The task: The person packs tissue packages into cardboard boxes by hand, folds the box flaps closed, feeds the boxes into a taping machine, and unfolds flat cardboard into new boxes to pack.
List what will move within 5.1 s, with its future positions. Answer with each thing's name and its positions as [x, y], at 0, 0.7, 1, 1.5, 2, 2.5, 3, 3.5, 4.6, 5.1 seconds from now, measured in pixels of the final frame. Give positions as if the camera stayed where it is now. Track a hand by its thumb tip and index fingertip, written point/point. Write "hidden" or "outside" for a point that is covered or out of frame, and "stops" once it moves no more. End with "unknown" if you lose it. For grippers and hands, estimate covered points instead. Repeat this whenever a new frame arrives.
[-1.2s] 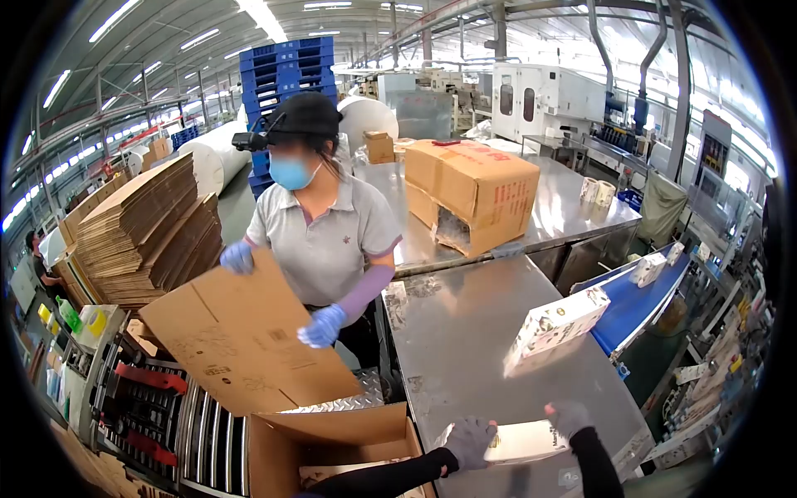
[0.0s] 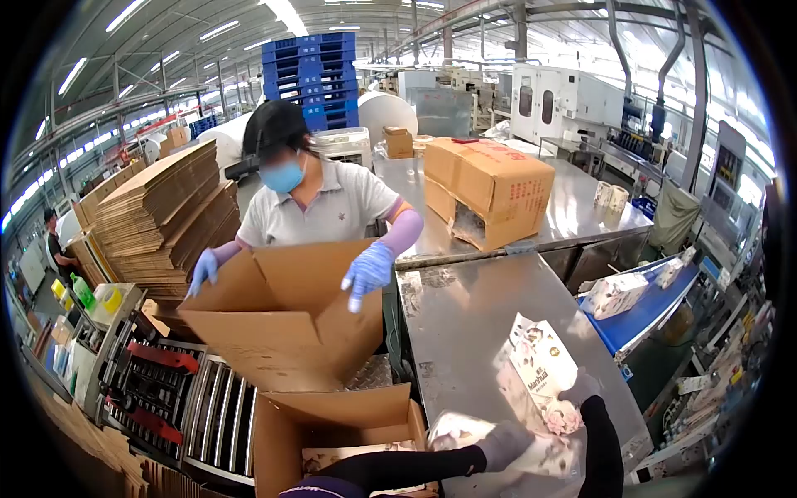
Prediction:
white floral tissue package: [479, 442] [338, 431] [355, 443] [366, 440] [354, 438] stops
white floral tissue package: [544, 367] [352, 494] [328, 488] [356, 487] stops
white floral tissue package: [616, 294] [616, 294] [616, 294] [616, 294] [616, 294] [616, 294] [616, 294] [616, 294] [504, 397] [342, 451]
white floral tissue package: [670, 271] [670, 271] [670, 271] [670, 271] [670, 271] [670, 271] [670, 271] [670, 271] [530, 347] [402, 383]
left hand: [511, 450]/[523, 434] [348, 441]/[352, 430] [324, 448]/[331, 433] [357, 451]/[362, 428] [352, 453]/[359, 427] [339, 455]/[334, 441] [325, 451]/[318, 442] [350, 446]/[350, 443] [498, 414]/[518, 401] [346, 461]/[344, 436]
right hand: [561, 400]/[582, 374] [411, 486]/[400, 449] [375, 490]/[364, 471] [414, 482]/[415, 464] unknown

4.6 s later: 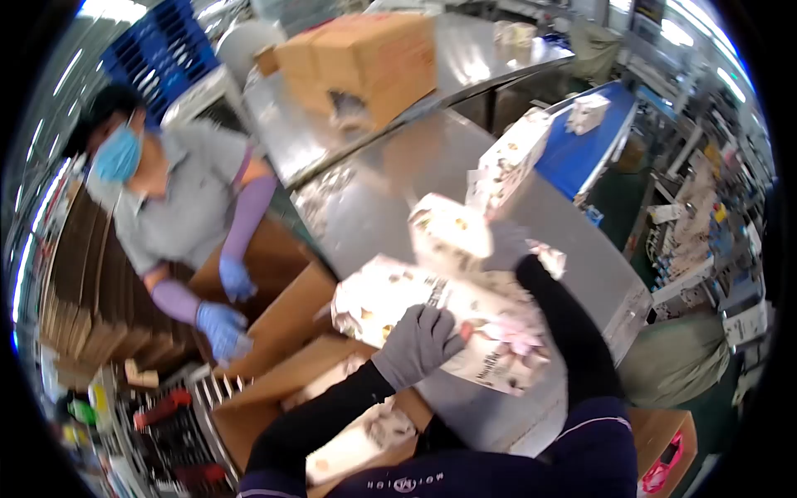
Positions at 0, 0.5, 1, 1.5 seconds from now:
open cardboard box: [318, 417] [318, 417] [311, 430] [247, 446]
white floral tissue package: [436, 324] [317, 425] [305, 433] [305, 433]
white floral tissue package: [453, 237] [318, 349] [285, 404] [222, 429]
left hand: [440, 344]/[460, 321] [326, 432]/[310, 408] [235, 454]/[226, 450] [203, 453]/[202, 453]
right hand: [479, 262]/[488, 230] [399, 389]/[389, 347] [320, 397]/[309, 373] [272, 458]/[265, 429]

